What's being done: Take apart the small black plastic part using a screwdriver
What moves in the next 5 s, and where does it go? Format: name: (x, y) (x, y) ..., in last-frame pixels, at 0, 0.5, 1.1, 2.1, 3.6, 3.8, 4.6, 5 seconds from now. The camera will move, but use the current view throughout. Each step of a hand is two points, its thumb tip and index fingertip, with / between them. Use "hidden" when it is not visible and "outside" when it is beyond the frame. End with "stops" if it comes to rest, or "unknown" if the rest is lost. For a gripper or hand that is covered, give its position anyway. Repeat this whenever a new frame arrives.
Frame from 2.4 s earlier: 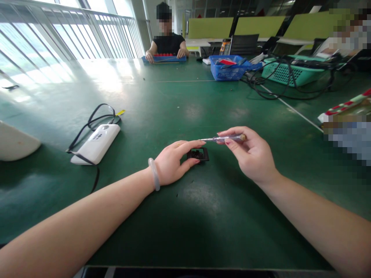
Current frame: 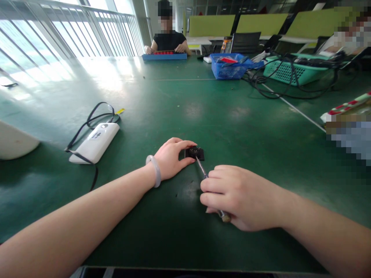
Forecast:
clear-handled screwdriver: (210, 184) (226, 164) (225, 162) (232, 146) (228, 153) (226, 150) (227, 151) (226, 155)
black rectangular plastic frame: (192, 154) (192, 155) (192, 155) (192, 156) (198, 168) stops
black square plastic housing: (196, 155) (196, 156) (196, 156) (196, 157) (200, 168) stops
black insert with metal pins: (195, 151) (194, 151) (195, 151) (195, 151) (198, 164) (197, 162) stops
left hand: (193, 158)/(195, 145) (193, 158)/(196, 146) (193, 158)/(195, 145) (193, 159)/(196, 146) (198, 172)/(203, 158) stops
right hand: (213, 208)/(213, 208) (216, 168)/(213, 162) (216, 163)/(214, 170) (236, 127)/(227, 146) (232, 126)/(232, 150) (231, 126)/(228, 147) (234, 132)/(226, 151) (233, 135)/(226, 157)

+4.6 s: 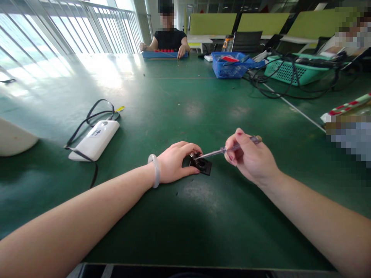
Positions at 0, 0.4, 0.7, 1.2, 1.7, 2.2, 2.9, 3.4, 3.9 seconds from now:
clear-handled screwdriver: (229, 149) (228, 154) (233, 155) (233, 153) (239, 143) (250, 148) (241, 157) (235, 163) (237, 163)
black rectangular plastic frame: (199, 165) (198, 165) (198, 165) (198, 165) (198, 164) (195, 158) (196, 157) stops
black square plastic housing: (202, 165) (202, 166) (201, 166) (201, 165) (201, 163) (198, 158) stops
black insert with metal pins: (196, 158) (196, 161) (199, 161) (200, 156) (220, 139) stops
left hand: (200, 170)/(202, 155) (198, 170)/(202, 157) (198, 170)/(203, 157) (199, 170)/(201, 153) (199, 169)/(202, 155) (196, 162)/(199, 151) stops
right hand: (236, 130)/(228, 149) (235, 134)/(228, 155) (239, 132)/(231, 158) (243, 134)/(231, 156) (247, 123)/(234, 144) (254, 130)/(242, 153) (233, 146)/(231, 167) (225, 162)/(226, 174) (230, 160)/(225, 173)

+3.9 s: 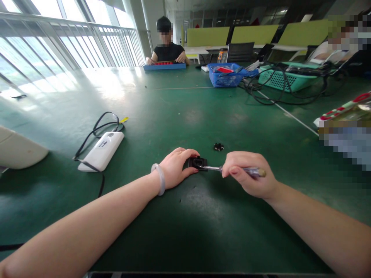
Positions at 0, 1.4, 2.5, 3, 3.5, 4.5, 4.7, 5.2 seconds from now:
clear-handled screwdriver: (233, 170) (241, 153) (235, 154) (234, 154) (235, 153) (230, 175) (226, 187) (224, 179)
black rectangular plastic frame: (196, 163) (183, 152) (183, 152) (187, 150) (192, 149) (194, 163) stops
black insert with metal pins: (219, 147) (198, 158) hidden hidden (196, 163) (195, 161) stops
left hand: (196, 168)/(199, 157) (204, 179)/(213, 180) (196, 158)/(204, 155) (196, 159)/(204, 155) (190, 155)/(194, 141) (196, 169)/(196, 156) stops
right hand: (226, 168)/(223, 180) (242, 133)/(238, 156) (233, 139)/(230, 159) (233, 139)/(230, 160) (233, 139)/(230, 160) (222, 177)/(221, 185) (214, 193)/(218, 193) (213, 184)/(217, 187)

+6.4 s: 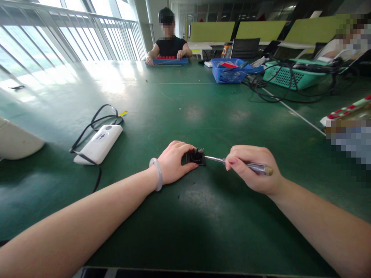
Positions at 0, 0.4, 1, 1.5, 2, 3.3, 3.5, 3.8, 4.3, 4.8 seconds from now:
clear-handled screwdriver: (238, 164) (236, 162) (234, 173) (223, 185) (231, 174) (229, 163) (236, 163) (233, 167) (241, 157) (264, 147)
black rectangular plastic frame: (194, 160) (194, 160) (194, 159) (194, 159) (194, 159) (194, 159) (195, 158) (195, 158) (196, 153) (185, 148)
black insert with metal pins: (198, 154) (198, 154) (196, 156) (196, 155) (200, 151) hidden hidden hidden hidden (230, 161)
left hand: (197, 165)/(196, 153) (198, 165)/(197, 153) (198, 165)/(198, 154) (197, 164)/(198, 153) (198, 165)/(197, 151) (195, 164)/(200, 151) (195, 164)/(200, 151) (196, 165)/(200, 151) (196, 158)/(199, 144) (182, 150)/(189, 139)
right hand: (227, 161)/(229, 173) (225, 159)/(225, 170) (224, 174)/(227, 183) (211, 191)/(218, 190) (219, 178)/(221, 180) (216, 163)/(219, 171) (222, 157)/(226, 171) (220, 163)/(225, 176) (232, 153)/(229, 164) (258, 127)/(254, 154)

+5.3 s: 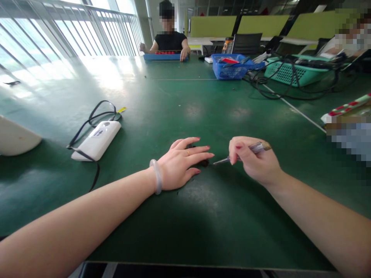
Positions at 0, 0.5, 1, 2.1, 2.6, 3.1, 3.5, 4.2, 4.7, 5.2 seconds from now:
clear-handled screwdriver: (242, 154) (245, 152) (244, 153) (242, 154) (241, 153) (242, 154) (242, 154) (243, 157) (233, 175) (228, 177)
black rectangular plastic frame: (183, 142) (183, 140) hidden hidden hidden (185, 144) (194, 151) (195, 156) stops
black insert with metal pins: (204, 162) (203, 161) (195, 147) (196, 150) (194, 151) (193, 153) (193, 153) (196, 153) stops
left hand: (199, 168)/(212, 157) (205, 167)/(207, 162) (191, 147)/(200, 142) (196, 151)/(197, 144) (195, 151)/(199, 144) (182, 146)/(185, 134) (188, 152)/(201, 138) (194, 162)/(201, 140) (196, 162)/(198, 148) (195, 162)/(198, 148)
right hand: (234, 143)/(234, 166) (242, 139)/(238, 162) (239, 138)/(237, 163) (235, 142)/(235, 164) (234, 141)/(234, 164) (233, 142)/(234, 165) (234, 142)/(235, 164) (235, 150)/(233, 169) (219, 182)/(219, 182) (213, 183)/(218, 183)

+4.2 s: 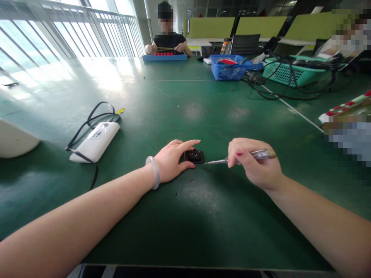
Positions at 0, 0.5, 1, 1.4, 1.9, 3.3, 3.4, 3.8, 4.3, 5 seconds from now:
clear-handled screwdriver: (240, 158) (230, 176) (226, 177) (227, 181) (230, 178) (227, 149) (228, 148) (228, 147) (232, 148) (228, 148)
black rectangular plastic frame: (193, 157) (192, 157) (192, 156) (192, 157) (192, 157) (198, 168) (198, 168) (197, 167) stops
black square plastic housing: (195, 158) (195, 157) (195, 156) (196, 157) (196, 157) (200, 168) (200, 168) (200, 167) (200, 167) (198, 164)
black insert with metal pins: (195, 154) (195, 154) (194, 153) (195, 152) (196, 152) (199, 163) (198, 163) (199, 163) (200, 163) (198, 158)
left hand: (193, 163)/(199, 141) (194, 163)/(196, 149) (194, 163)/(196, 149) (194, 162)/(197, 147) (194, 163)/(196, 147) (196, 172)/(205, 158) (196, 172)/(204, 157) (196, 171)/(206, 154) (196, 171)/(206, 155) (196, 169)/(202, 150)
right hand: (232, 151)/(230, 169) (216, 183)/(217, 183) (210, 184)/(216, 184) (213, 190)/(220, 187) (216, 185)/(221, 184) (225, 132)/(225, 151) (226, 132)/(226, 150) (227, 128)/(229, 148) (232, 126)/(236, 145) (227, 127)/(229, 147)

